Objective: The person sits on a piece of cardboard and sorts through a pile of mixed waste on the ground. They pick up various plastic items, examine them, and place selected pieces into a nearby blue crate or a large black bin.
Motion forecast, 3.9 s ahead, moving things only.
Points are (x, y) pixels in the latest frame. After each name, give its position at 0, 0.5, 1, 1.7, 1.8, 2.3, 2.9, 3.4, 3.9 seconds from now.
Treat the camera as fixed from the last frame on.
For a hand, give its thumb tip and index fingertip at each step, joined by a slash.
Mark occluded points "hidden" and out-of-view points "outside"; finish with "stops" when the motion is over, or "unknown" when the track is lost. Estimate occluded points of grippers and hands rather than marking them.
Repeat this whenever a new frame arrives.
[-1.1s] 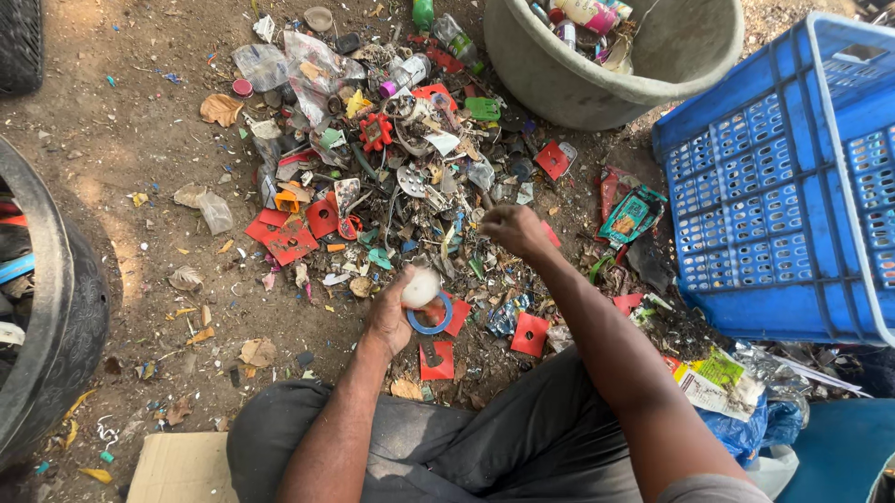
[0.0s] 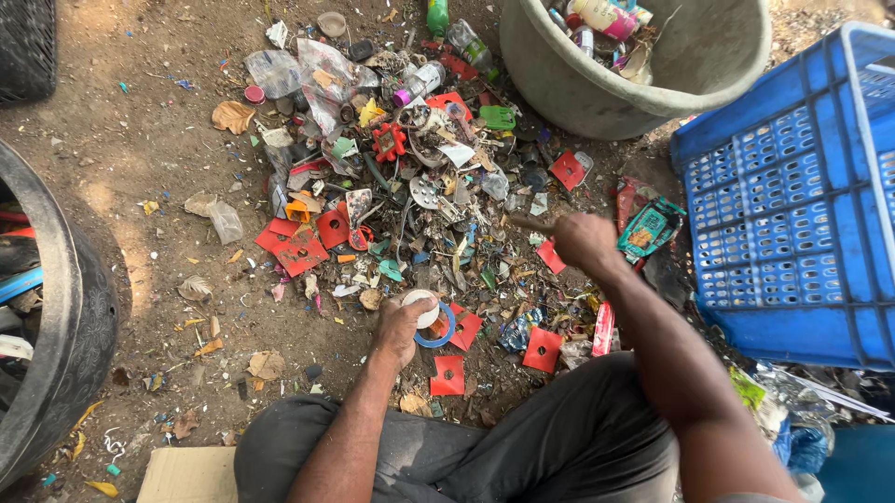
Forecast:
right hand: (569, 227)/(532, 214) (545, 180)/(534, 192) (605, 149)/(595, 150) (529, 227)/(532, 224) (569, 179)/(568, 174) (502, 239)/(497, 239) (488, 273)/(503, 283) (620, 145)/(620, 144) (495, 266)/(496, 262)

